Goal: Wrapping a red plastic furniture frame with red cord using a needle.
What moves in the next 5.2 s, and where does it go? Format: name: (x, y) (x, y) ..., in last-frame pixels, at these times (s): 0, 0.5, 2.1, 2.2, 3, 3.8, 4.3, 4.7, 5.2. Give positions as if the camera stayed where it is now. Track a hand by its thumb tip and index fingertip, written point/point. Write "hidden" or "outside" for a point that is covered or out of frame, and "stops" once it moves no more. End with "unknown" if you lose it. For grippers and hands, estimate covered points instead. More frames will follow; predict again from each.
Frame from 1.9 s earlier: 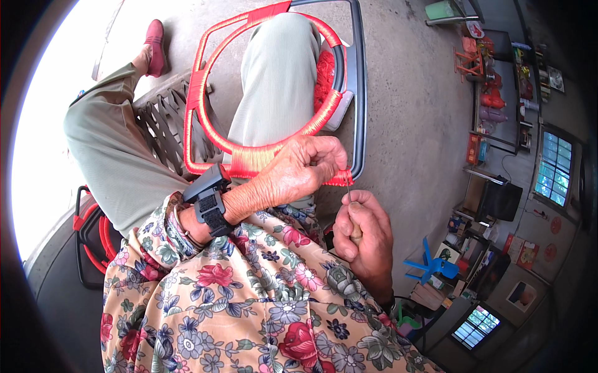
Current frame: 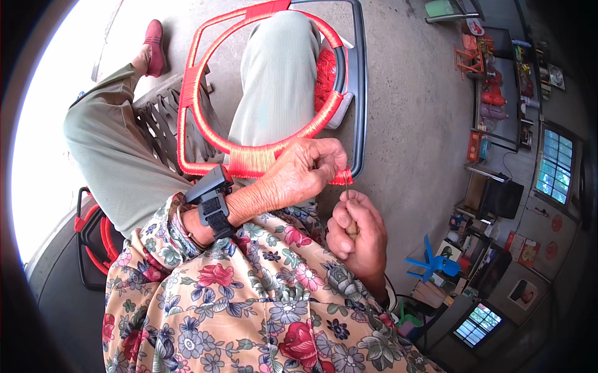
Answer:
red and black furniture frame: (271, 86) (273, 80) (273, 83) (273, 84) (282, 81) (240, 34) (258, 62) (270, 68) (256, 52)
needle with wooden handle: (349, 205) (348, 200) (344, 200) (344, 201) (366, 171) (415, 75) (445, 125) (438, 135) (415, 133)
red cord strand: (344, 175) (345, 171) (341, 174) (341, 174) (351, 167) (372, 82) (405, 111) (416, 122) (375, 90)
left hand: (329, 169)/(337, 170) (336, 165)/(341, 168) (334, 176)/(339, 172) (333, 176)/(339, 171) (354, 156)/(352, 166) (346, 62)/(368, 73) (370, 59)/(371, 87) (366, 49)/(389, 91) (311, 3)/(341, 38)
right hand: (354, 199)/(345, 197) (353, 196)/(346, 195) (348, 196)/(342, 195) (348, 197)/(341, 196) (353, 171)/(346, 165) (408, 88)/(388, 78) (429, 127)/(420, 141) (427, 134)/(421, 147) (387, 148)/(392, 144)

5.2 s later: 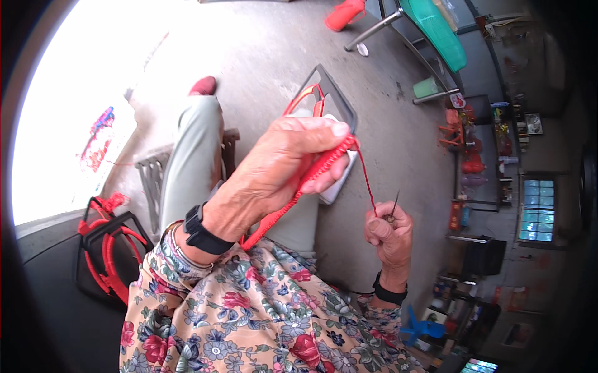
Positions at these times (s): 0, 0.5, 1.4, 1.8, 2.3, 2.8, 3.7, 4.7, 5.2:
red and black furniture frame: (304, 149) (287, 149) (302, 122) (313, 136) (319, 137) (297, 140) (275, 134) (272, 130) (274, 128)
red cord strand: (366, 179) (332, 149) (277, 93) (305, 86) (310, 108) (333, 109) (348, 125) (335, 76) (350, 94)
left hand: (340, 125)/(352, 148) (296, 104)/(312, 127) (251, 41)/(257, 111) (284, 71)/(302, 104) (297, 83)/(323, 116) (309, 96)/(329, 124) (320, 106)/(336, 131) (302, 71)/(304, 58) (321, 95)/(324, 102)
right hand: (373, 220)/(377, 218) (375, 178)/(367, 181) (288, 219)/(282, 219) (298, 217)/(291, 220) (330, 166)/(330, 168) (346, 151)/(345, 106) (349, 135)/(349, 124) (346, 73)/(342, 63) (368, 104)/(372, 100)

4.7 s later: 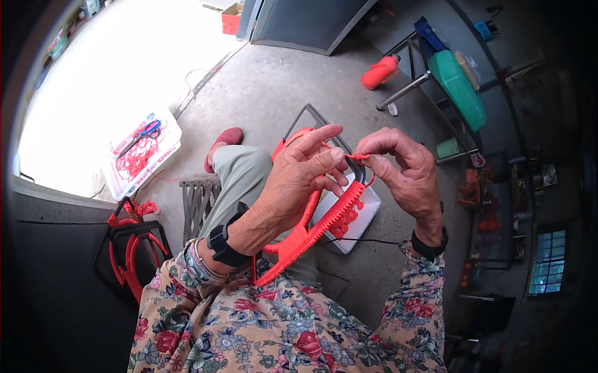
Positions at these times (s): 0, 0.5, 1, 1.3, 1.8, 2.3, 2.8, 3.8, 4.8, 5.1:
red and black furniture frame: (310, 191) (312, 190) (312, 188) (314, 188) (318, 190) (319, 194) (302, 188) (303, 182) (289, 190) (289, 186)
red cord strand: (360, 158) (369, 171) (369, 176) (352, 170) (355, 172) (380, 202) (359, 225) (326, 193) (323, 203) (328, 217)
left hand: (337, 153)/(340, 137) (348, 170)/(351, 174) (343, 171)/(347, 181) (336, 176)/(342, 186) (334, 180)/(341, 188) (362, 205)/(365, 199) (345, 220)/(338, 196) (320, 199)/(318, 198) (315, 208)/(315, 216) (323, 216)/(322, 222)
right hand: (368, 158)/(366, 149) (382, 179)/(384, 177) (387, 201)/(393, 195) (358, 190)/(362, 182) (364, 190)/(361, 186) (425, 205)/(413, 199) (378, 245)/(378, 238) (323, 205)/(320, 196) (337, 216)/(340, 206) (340, 219)/(338, 211)

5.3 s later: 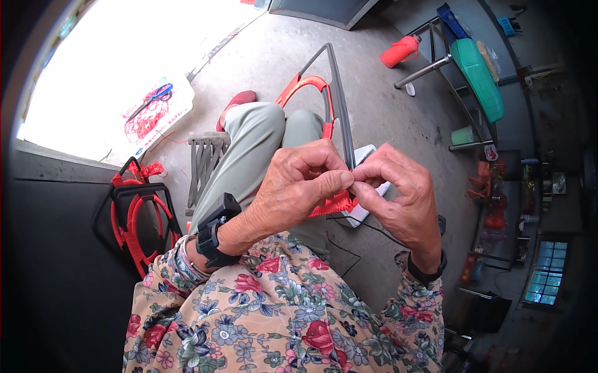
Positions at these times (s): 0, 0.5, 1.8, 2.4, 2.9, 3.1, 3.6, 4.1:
red and black furniture frame: (310, 135) (310, 135) (319, 143) (318, 149) (318, 153) (318, 159) (314, 161) (312, 161)
red cord strand: (352, 185) (367, 182) (387, 202) (369, 191) (370, 205) (364, 215) (369, 212) (368, 229)
left hand: (347, 174)/(342, 182) (362, 207)/(359, 204) (370, 208)/(370, 200) (363, 184)/(365, 180) (360, 189)/(361, 194) (358, 205)/(357, 209) (353, 219)/(351, 224) (342, 225)/(346, 216)
right hand: (363, 181)/(362, 175) (372, 189)/(374, 183) (407, 186)/(408, 180) (379, 189)/(378, 180) (377, 219)/(383, 206) (368, 221)/(370, 208) (360, 228)/(358, 222) (372, 227)/(370, 235)

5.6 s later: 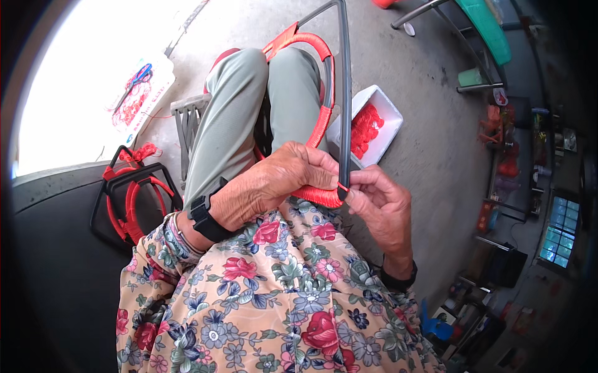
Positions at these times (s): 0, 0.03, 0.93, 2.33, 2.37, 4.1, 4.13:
red and black furniture frame: (301, 104) (300, 105) (310, 98) (332, 79) (333, 79) (324, 74) (325, 74)
red cord strand: (344, 188) (343, 188) (363, 172) (354, 131) (354, 130) (397, 146) (401, 148)
left hand: (339, 176)/(336, 181) (339, 178)/(336, 182) (354, 164)/(356, 163) (340, 118)/(344, 129) (340, 119)/(344, 130) (397, 156)/(394, 141) (401, 158)/(399, 143)
right hand: (349, 190)/(347, 178) (348, 192)/(346, 180) (373, 175)/(374, 174) (368, 147)/(381, 139) (367, 146)/(380, 138) (405, 153)/(408, 131) (409, 158)/(411, 134)

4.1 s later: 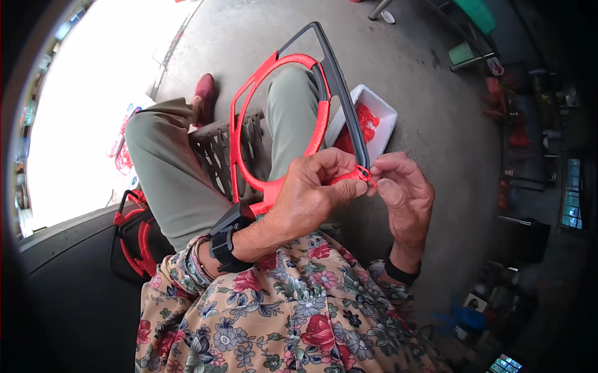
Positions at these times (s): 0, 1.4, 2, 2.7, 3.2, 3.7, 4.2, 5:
red and black furniture frame: (288, 123) (174, 102) (174, 123) (168, 125) (160, 131) (174, 124) (183, 121) (186, 117)
red cord strand: (367, 176) (27, 147) hidden hidden hidden hidden hidden hidden
bundle of red cord: hidden hidden (354, 138) (354, 138) (354, 141) (369, 137) (373, 133) (383, 132)
left hand: (367, 186)/(366, 171) (33, 161)/(60, 130) (40, 110)/(57, 100) unknown
right hand: (375, 184)/(376, 161) (384, 124)/(378, 121) (366, 154)/(366, 153) (350, 160)/(351, 164) (354, 153)/(359, 150) (372, 142)/(379, 140) (375, 137)/(378, 136) (397, 133)/(393, 127)

